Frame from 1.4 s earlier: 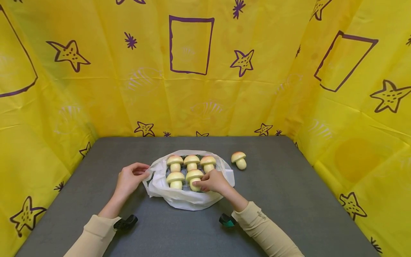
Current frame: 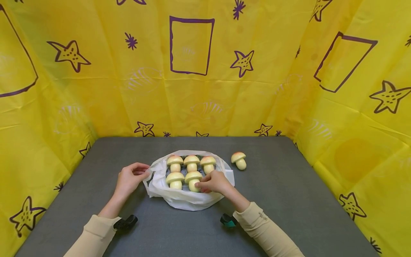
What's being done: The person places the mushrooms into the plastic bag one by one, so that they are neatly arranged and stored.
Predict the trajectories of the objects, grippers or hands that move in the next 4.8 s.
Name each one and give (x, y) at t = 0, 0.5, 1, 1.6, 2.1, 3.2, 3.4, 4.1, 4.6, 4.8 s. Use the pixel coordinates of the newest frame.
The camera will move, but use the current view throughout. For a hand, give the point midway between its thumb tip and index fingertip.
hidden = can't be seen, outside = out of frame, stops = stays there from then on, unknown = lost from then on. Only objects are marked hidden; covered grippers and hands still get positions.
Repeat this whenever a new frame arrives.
right hand: (195, 188) (203, 179) (214, 168) (227, 161) (238, 159) (242, 163) stops

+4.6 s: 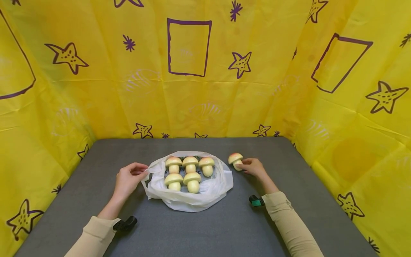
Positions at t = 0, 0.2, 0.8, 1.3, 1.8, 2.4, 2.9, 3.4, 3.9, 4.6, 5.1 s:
cream toy mushroom with reddish cap: (236, 161) (237, 162) (235, 163) (232, 165) (228, 168) (223, 172) (217, 173) (213, 175) (211, 179) stops
right hand: (238, 165) (238, 166) (237, 167) (234, 170) (230, 174) (224, 179) (218, 179) (213, 182) (210, 186) stops

